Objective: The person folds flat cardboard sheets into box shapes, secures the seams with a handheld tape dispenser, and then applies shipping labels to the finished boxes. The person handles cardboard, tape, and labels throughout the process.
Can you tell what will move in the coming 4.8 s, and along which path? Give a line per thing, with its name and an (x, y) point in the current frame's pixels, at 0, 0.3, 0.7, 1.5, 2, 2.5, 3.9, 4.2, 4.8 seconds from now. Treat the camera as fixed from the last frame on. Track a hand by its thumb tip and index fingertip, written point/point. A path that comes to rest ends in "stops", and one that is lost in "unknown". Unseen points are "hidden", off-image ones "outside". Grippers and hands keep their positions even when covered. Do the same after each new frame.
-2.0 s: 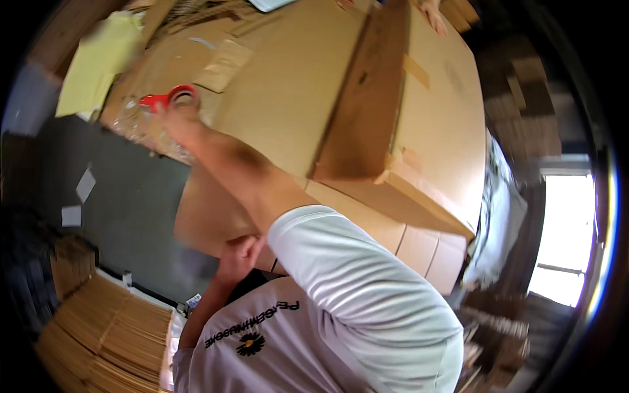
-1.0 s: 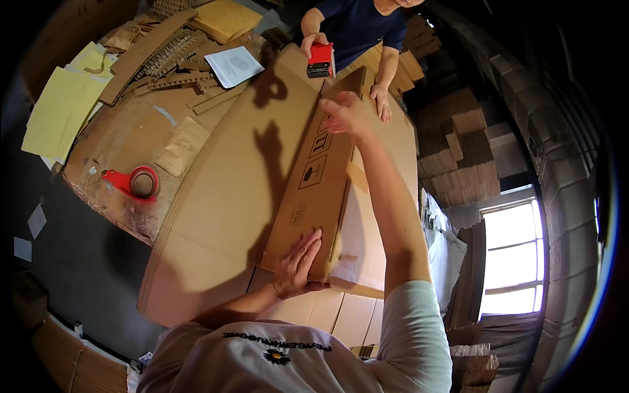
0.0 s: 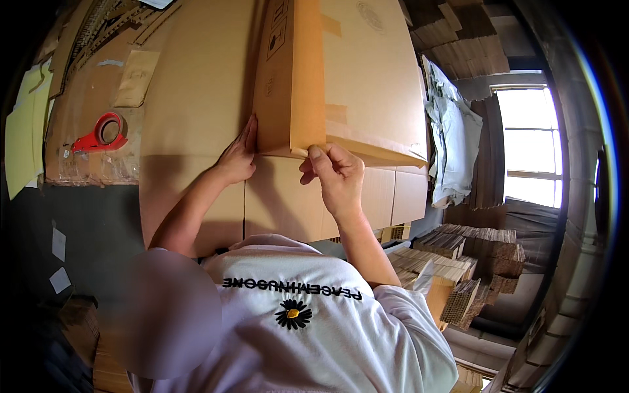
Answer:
large cardboard box: (339, 79) (336, 79) (352, 75) (350, 52) (359, 85) (352, 94) hidden hidden hidden
strip of brown packing tape: (308, 79) (307, 79) (296, 69) (275, 25) (279, 77) (271, 58) hidden hidden hidden
left hand: (247, 158)/(254, 117) (230, 147)/(234, 121) (222, 96)/(218, 85) outside (304, 46)/(273, 38) (266, 143)/(251, 121) unknown
right hand: (310, 148)/(304, 160) (321, 186)/(323, 186) (347, 158)/(369, 105) (401, 161)/(407, 136) (431, 143)/(426, 124) (428, 162)/(417, 145) (100, 33)/(113, 31) unknown

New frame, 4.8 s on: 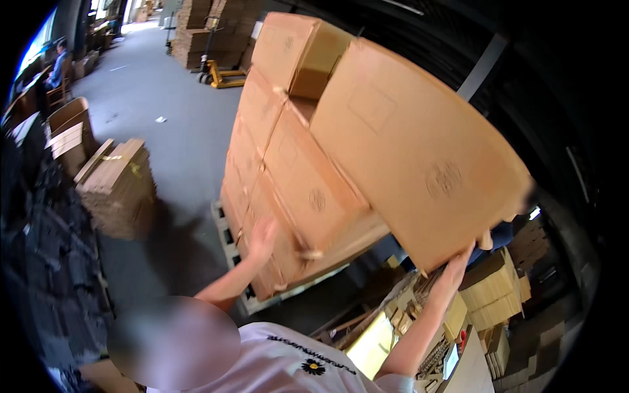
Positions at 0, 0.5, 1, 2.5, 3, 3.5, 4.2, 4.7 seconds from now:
large cardboard box: (418, 152) (412, 150) (382, 117) hidden hidden hidden hidden hidden
folded yellow backing sheet: (356, 375) (356, 375) (356, 375) (356, 375) (364, 370) (381, 354) stops
curled yellow label sheet: hidden hidden hidden (388, 381) (390, 380) (409, 365) (431, 360) (444, 348)
left hand: (275, 228)/(272, 222) (241, 225)/(238, 210) (335, 129)/(321, 97) (254, 316)/(255, 313) (305, 343)/(303, 338) (345, 365)/(352, 342) (334, 361)/(344, 356) (342, 357)/(351, 341)
right hand: (459, 257)/(473, 241) (446, 241)/(470, 242) (406, 184)/(440, 188) (373, 371)/(383, 374) (392, 378)/(389, 381) (417, 369)/(416, 367) (443, 369)/(444, 365) (452, 359)/(452, 357)

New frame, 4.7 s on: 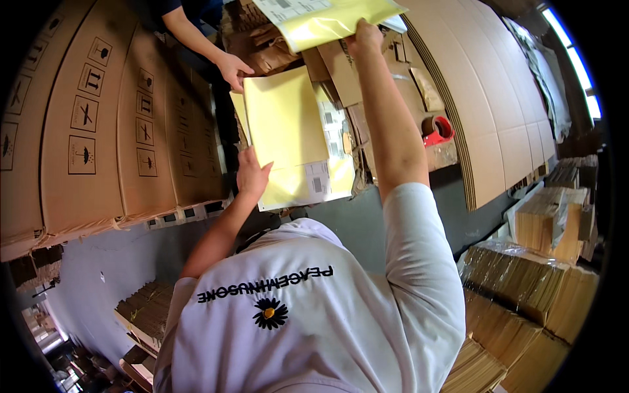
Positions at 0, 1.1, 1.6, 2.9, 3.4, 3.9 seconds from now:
folded yellow backing sheet: (283, 118) (262, 113) (262, 119) hidden hidden (379, 75)
curled yellow label sheet: (329, 18) hidden outside outside outside hidden
white-edged yellow sheet of barcode labels: (316, 169) (316, 169) (301, 174) (158, 290) (160, 332) (155, 349)
white barcode label: hidden hidden hidden (155, 234) (144, 307) (128, 300)
left hand: (271, 164)/(252, 147) (236, 153)/(239, 146) (235, 155)/(237, 148) (107, 242)/(112, 215) (60, 295)/(74, 259) (56, 297)/(64, 260)
right hand: (357, 15)/(354, 13) (337, 168)/(353, 162) (341, 186)/(342, 183) (91, 228)/(86, 103) (81, 286)/(32, 249) (87, 284)/(50, 258)

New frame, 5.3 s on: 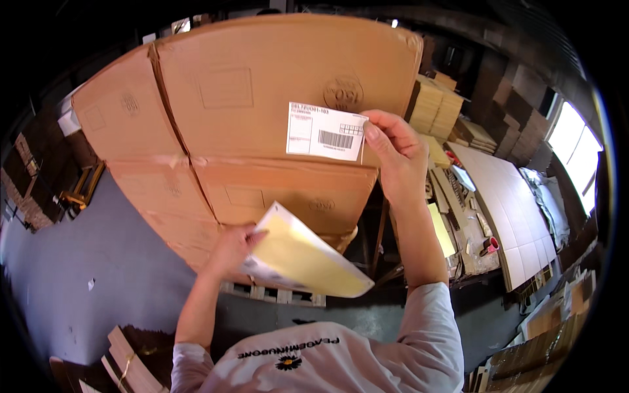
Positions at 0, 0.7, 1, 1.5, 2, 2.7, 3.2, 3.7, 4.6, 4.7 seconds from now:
white-edged yellow sheet of barcode labels: (300, 255) (261, 281) (265, 282) (270, 305) (251, 299) (215, 259) (188, 210) (194, 182) (194, 255) (193, 253)
white barcode label: (326, 132) (270, 143) (272, 209) (256, 221) (224, 220) (217, 96) (209, 93) (218, 90) stops
left hand: (266, 235)/(258, 239) (251, 245)/(247, 228) (268, 237)/(263, 215) (256, 252)/(256, 229) (243, 243)/(243, 219) (219, 210)/(215, 178) (217, 140)/(203, 99) (223, 129)/(216, 89) (187, 206)/(186, 203) (186, 204)/(184, 204)
right hand: (367, 128)/(361, 118) (310, 107)/(304, 114) (272, 189)/(283, 185) (351, 208)/(346, 187) (250, 224)/(291, 173) (244, 92)/(286, 49) (244, 87)/(287, 43) (274, 76)/(313, 35) (245, 98)/(213, 106) (236, 117)/(204, 128)

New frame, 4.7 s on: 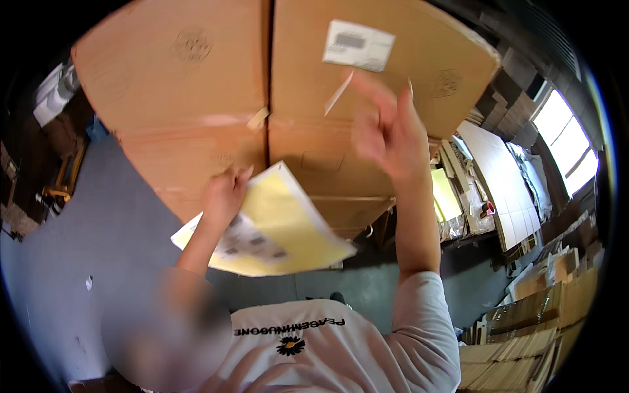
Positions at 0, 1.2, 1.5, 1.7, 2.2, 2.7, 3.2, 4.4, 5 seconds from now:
white-edged yellow sheet of barcode labels: (263, 228) (283, 275) (231, 238) (212, 251) (262, 240) (256, 237) (263, 236) (230, 264) (182, 262)
white barcode label: hidden hidden hidden hidden (251, 260) (249, 248) (251, 236) (219, 247) (181, 252)
left hand: (250, 171)/(243, 172) (270, 249)/(269, 248) (143, 251)/(150, 231) (132, 278)/(131, 262) (147, 271)/(125, 237) (173, 235)/(150, 181) (191, 247)/(172, 200) (182, 239)/(177, 233) (169, 237)/(165, 242)
right hand: (402, 85)/(341, 83) (326, 207)/(324, 166) (345, 197)/(334, 180) (299, 244)/(285, 240) (322, 199)/(314, 197) (307, 184)/(300, 185) (316, 178)/(306, 178) (235, 255)/(244, 243) (189, 251)/(179, 236)

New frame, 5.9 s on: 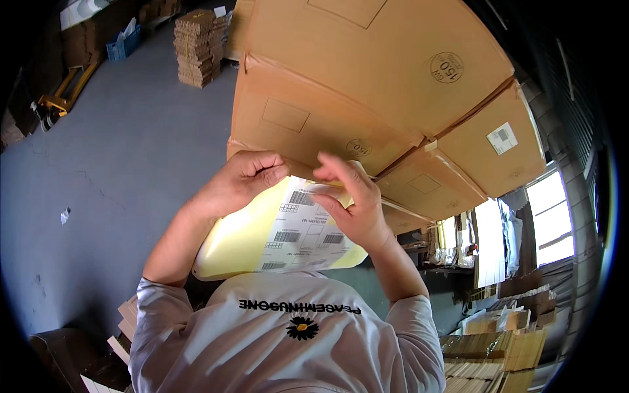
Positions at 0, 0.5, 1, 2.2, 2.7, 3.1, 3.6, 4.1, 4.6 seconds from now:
white-edged yellow sheet of barcode labels: (285, 228) (269, 226) (262, 227) (331, 160) (338, 144) (332, 148) (330, 156) (337, 155) (339, 153)
white barcode label: (310, 199) (296, 204) (292, 200) outside (338, 3) (340, 4) (344, 4) (337, 4) (346, 4)
left hand: (286, 172)/(277, 186) (286, 179)/(279, 191) (287, 172)/(289, 180) (335, 73)/(346, 19) (334, 56)/(352, 11) (340, 63)/(360, 20) (330, 72)/(357, 50) (330, 66)/(353, 28) (333, 65)/(361, 31)
right hand: (314, 201)/(321, 168) (301, 197)/(304, 184) (302, 198)/(301, 188) outside outside outside outside outside outside

